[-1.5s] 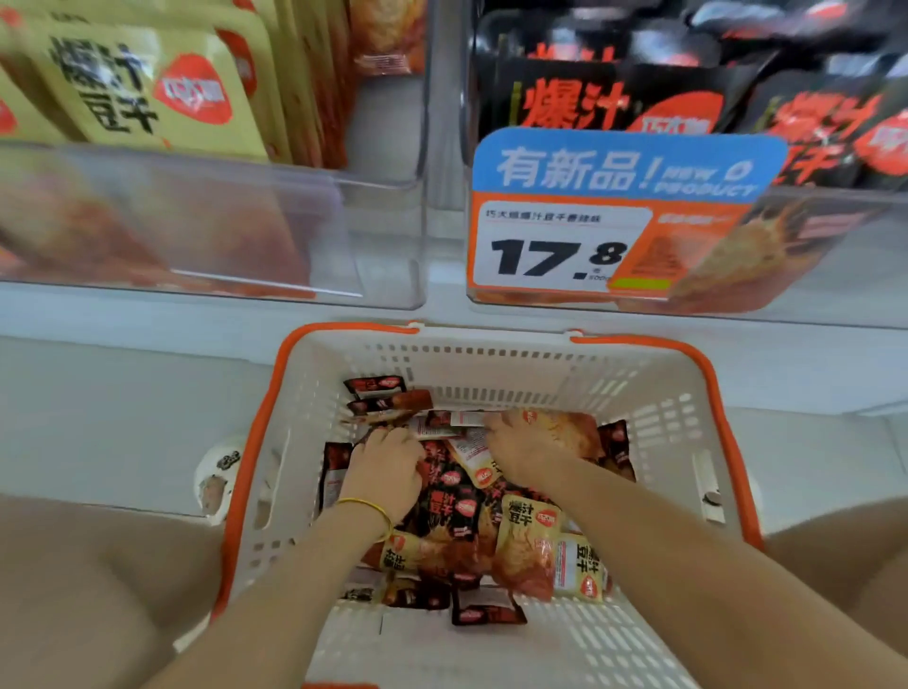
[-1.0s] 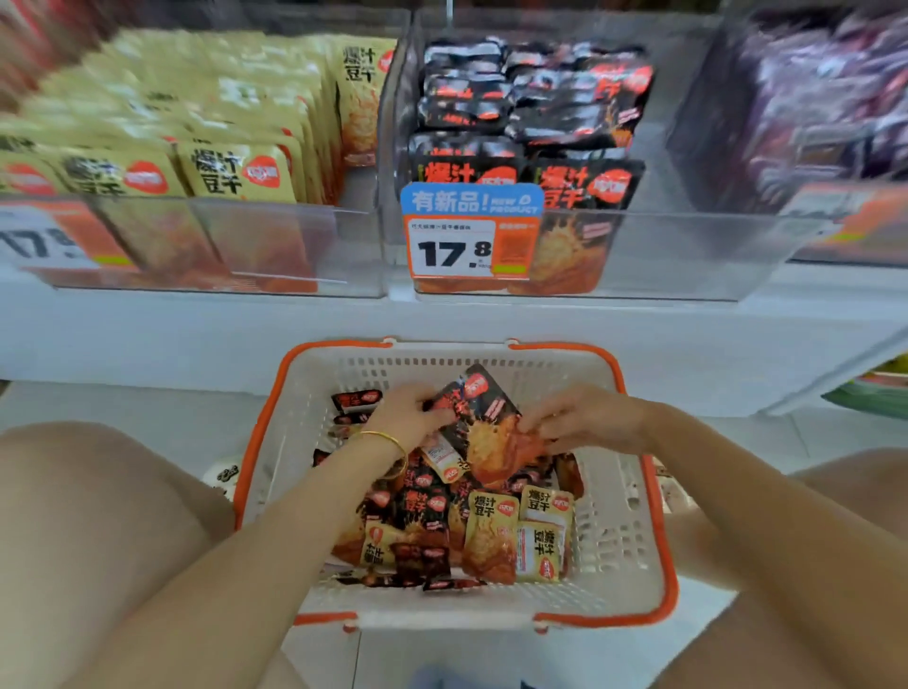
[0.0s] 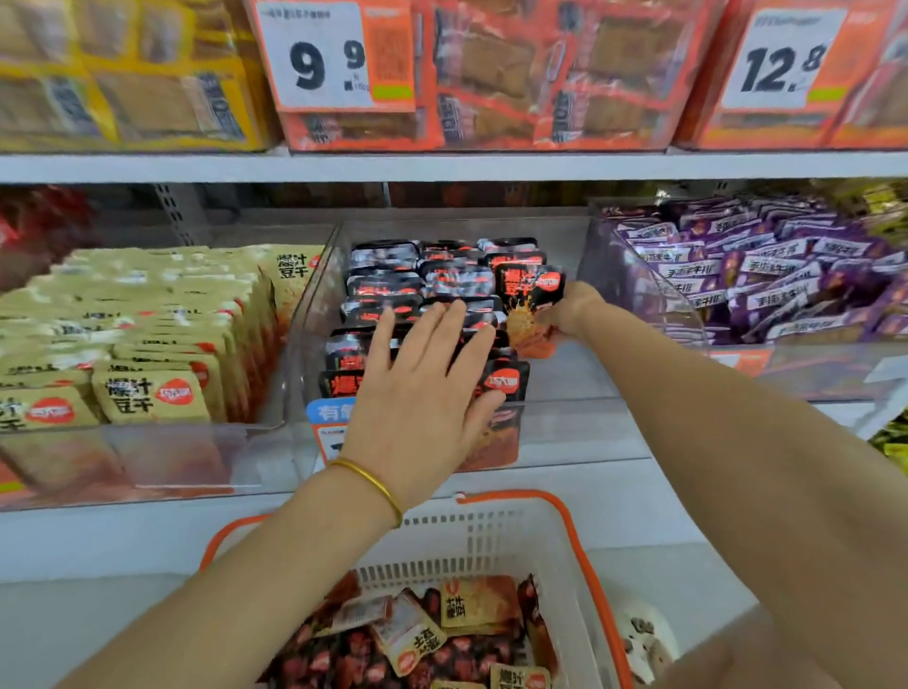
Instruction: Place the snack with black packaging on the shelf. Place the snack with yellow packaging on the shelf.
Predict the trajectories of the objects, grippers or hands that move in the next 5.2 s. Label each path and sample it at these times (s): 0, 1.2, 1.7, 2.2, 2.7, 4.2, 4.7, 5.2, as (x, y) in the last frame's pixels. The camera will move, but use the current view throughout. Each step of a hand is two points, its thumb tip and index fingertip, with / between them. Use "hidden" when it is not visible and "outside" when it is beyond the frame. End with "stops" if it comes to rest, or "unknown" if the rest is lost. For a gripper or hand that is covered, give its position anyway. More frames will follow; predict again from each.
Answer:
black snack packet: (529, 307) hidden hidden (516, 277) stops
yellow snack packet: (355, 614) (355, 614) (350, 611) (349, 625) (239, 400) (279, 292) (229, 386) (229, 386)
left hand: (491, 389)/(474, 339) (323, 597)/(337, 564) (288, 616)/(297, 601) (317, 592)/(315, 569) (174, 344)/(170, 297) (192, 325)/(215, 317) (268, 611)/(290, 589) (327, 573)/(332, 556)
right hand: (533, 319)/(542, 307) (437, 650)/(420, 637) (383, 643)/(372, 621) (400, 632)/(378, 630) (200, 353)/(215, 334) (285, 246)/(265, 228) (379, 569)/(369, 570) (450, 688)/(425, 662)

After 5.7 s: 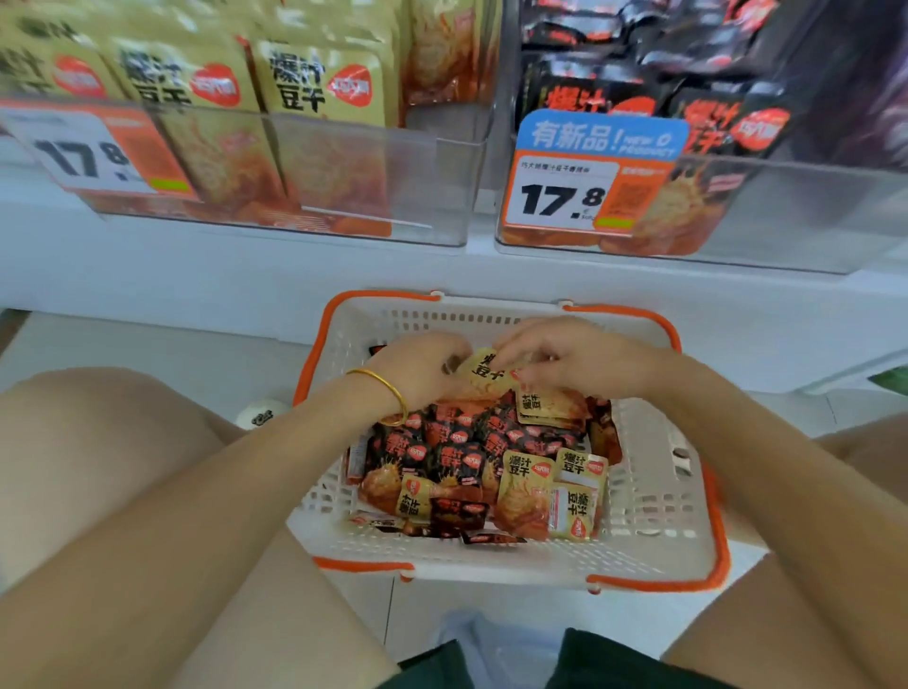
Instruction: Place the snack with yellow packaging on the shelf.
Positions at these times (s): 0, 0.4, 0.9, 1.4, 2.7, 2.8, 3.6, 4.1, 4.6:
yellow snack packet: (485, 375) (491, 305) outside outside (438, 26) stops
yellow snack packet: (550, 405) (550, 405) (550, 405) (550, 405) (550, 405) (550, 405) (546, 400) (484, 388) (451, 217)
left hand: (470, 377)/(469, 366) (458, 295)/(472, 303) (371, 31)/outside (387, 31)/(383, 18) (441, 196)/(456, 167) (473, 274)/(491, 248) (489, 326)/(486, 328) (485, 347)/(481, 323) (418, 110)/(431, 99)
right hand: (516, 372)/(489, 365) (532, 282)/(536, 195) outside outside (530, 193)/(518, 194) (537, 297)/(527, 299) (562, 424)/(536, 399) (528, 378)/(503, 359) (461, 112)/(449, 53)

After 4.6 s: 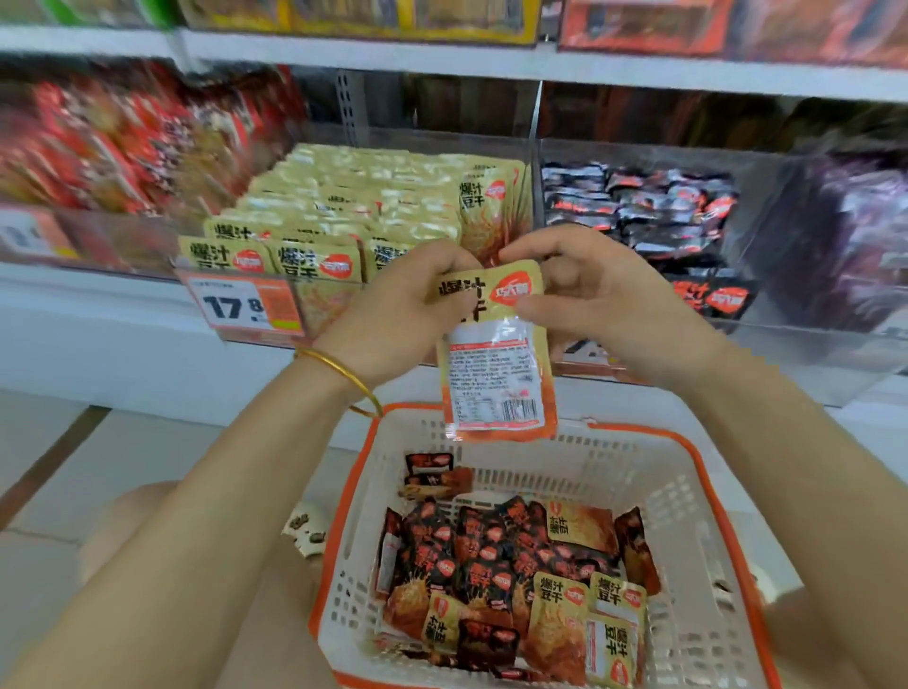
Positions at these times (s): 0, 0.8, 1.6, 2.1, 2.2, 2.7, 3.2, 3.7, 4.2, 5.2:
yellow snack packet: (494, 351) (471, 141) (493, 223) (477, 199) (508, 253) (508, 253) (508, 253) (508, 253) (508, 253) hidden
yellow snack packet: (582, 526) (582, 526) (582, 526) (582, 526) (582, 526) (582, 526) (582, 526) (550, 503) (507, 473) (483, 212)
left hand: (477, 288)/(489, 287) (416, 193)/(420, 176) (450, 243)/(446, 239) (450, 242)/(450, 227) (464, 271)/(474, 245) (532, 444)/(540, 426) (517, 450)/(514, 449) (523, 468)/(513, 463) (489, 456)/(500, 440) (450, 250)/(431, 235)
right hand: (508, 295)/(500, 261) (507, 101)/(491, 75) (497, 215)/(494, 186) (501, 151)/(485, 129) (522, 194)/(515, 167) (600, 494)/(589, 492) (594, 556)/(563, 533) (569, 542)/(552, 489) (550, 506)/(522, 508) (510, 170)/(486, 150)

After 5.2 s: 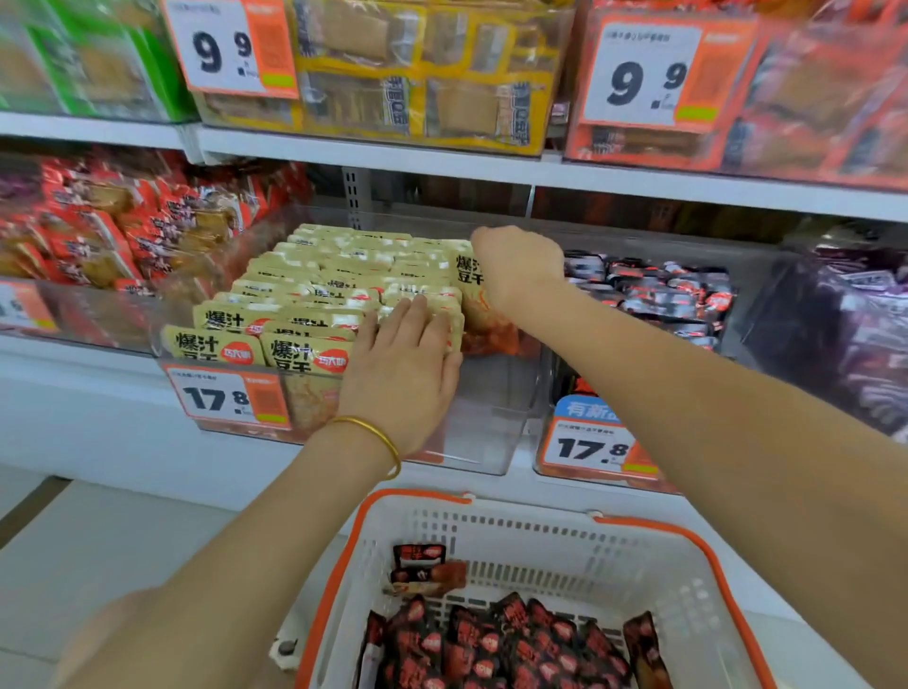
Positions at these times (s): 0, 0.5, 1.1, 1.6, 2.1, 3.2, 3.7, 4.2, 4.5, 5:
yellow snack packet: (485, 301) (487, 312) (501, 378) (501, 378) (501, 378) (501, 378) (501, 378) hidden hidden hidden
yellow snack packet: outside outside outside outside (539, 631) (467, 460) (513, 254) (486, 319) (483, 324) (482, 329)
left hand: (455, 350)/(434, 327) (451, 354)/(436, 337) (459, 535)/(470, 525) (485, 569)/(493, 561) (536, 673)/(523, 589) (484, 423)/(512, 445) (435, 335)/(436, 318) (447, 357)/(449, 338) stops
right hand: (515, 268)/(491, 247) (509, 271)/(498, 253) (508, 593)/(511, 596) outside/(571, 675) (558, 628)/(571, 625) (508, 400)/(489, 393) (534, 227)/(547, 211) (506, 256)/(477, 248) (497, 281)/(487, 274) (490, 284)/(490, 252)

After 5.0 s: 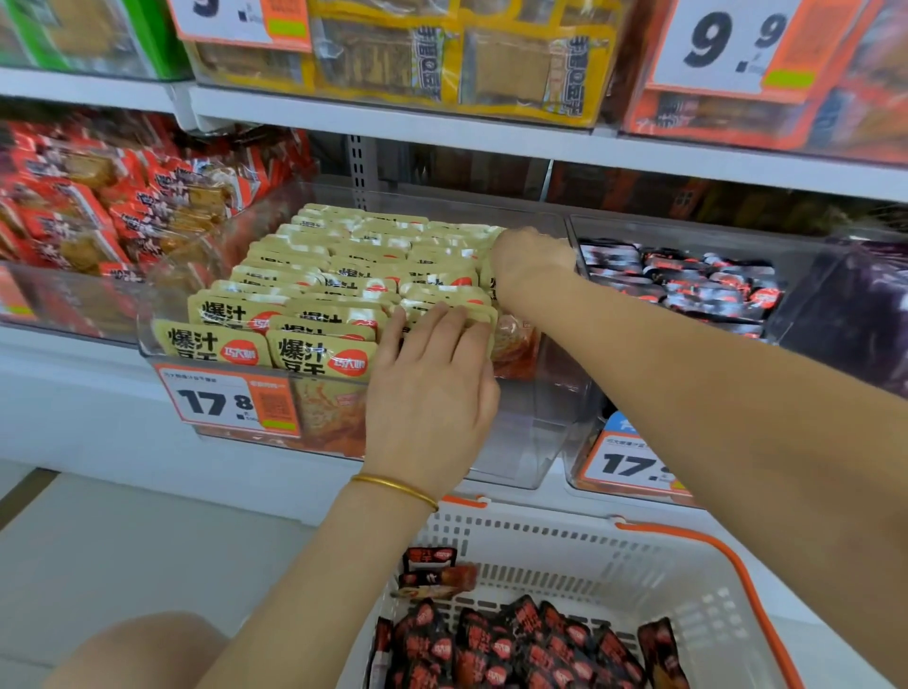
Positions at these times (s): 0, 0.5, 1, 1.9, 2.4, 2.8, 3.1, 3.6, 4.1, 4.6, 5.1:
yellow snack packet: outside outside outside (522, 615) (544, 602) (549, 495) (584, 261) (528, 319) (517, 333) (517, 342) (517, 342)
left hand: (480, 358)/(479, 333) (504, 485)/(516, 464) (529, 570)/(532, 555) (544, 565)/(527, 605) (555, 601)/(580, 562) (551, 455)/(575, 467) (415, 293)/(437, 281) (498, 358)/(478, 334) (492, 363)/(479, 341) (493, 451)/(497, 431) (488, 594)/(490, 585)
right hand: (521, 275)/(519, 240) (603, 449)/(616, 434) outside (534, 620)/(542, 639) (582, 545)/(562, 479) (603, 435)/(582, 405) (621, 230)/(629, 229) (553, 251)/(520, 238) (527, 281)/(515, 280) (559, 347)/(551, 308) outside

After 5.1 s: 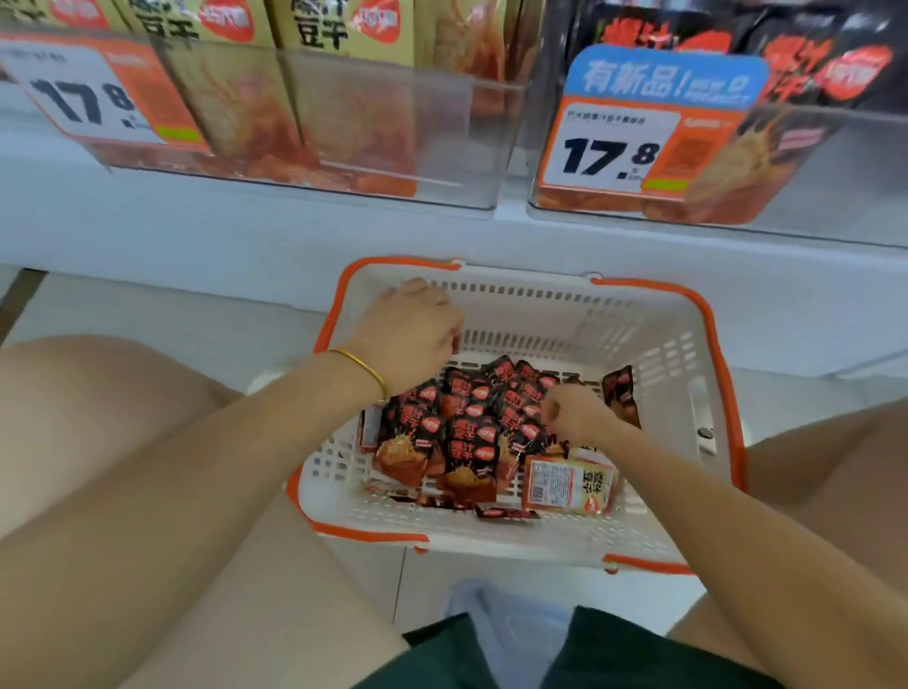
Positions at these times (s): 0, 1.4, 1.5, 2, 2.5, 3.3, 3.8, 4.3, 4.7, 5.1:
yellow snack packet: (589, 456) (493, 366) (506, 336) outside (479, 12) (503, 58) (503, 58) (503, 58) (503, 58) hidden
yellow snack packet: (570, 484) (570, 484) (570, 484) (570, 484) (570, 484) (570, 484) (595, 469) (570, 414) (522, 361) hidden
left hand: (449, 325)/(454, 323) (490, 356)/(495, 316) (501, 329)/(511, 286) (438, 43)/outside (440, 46)/(407, 13) (515, 297)/(534, 282) (503, 369)/(518, 362) (507, 367)/(515, 346) (496, 342)/(489, 316) (401, 28)/outside
right hand: (547, 419)/(543, 423) (558, 311)/(551, 266) (532, 312)/(522, 260) outside outside (599, 310)/(596, 302) (598, 457)/(591, 427) (592, 379)/(578, 383) (583, 289)/(546, 263) outside

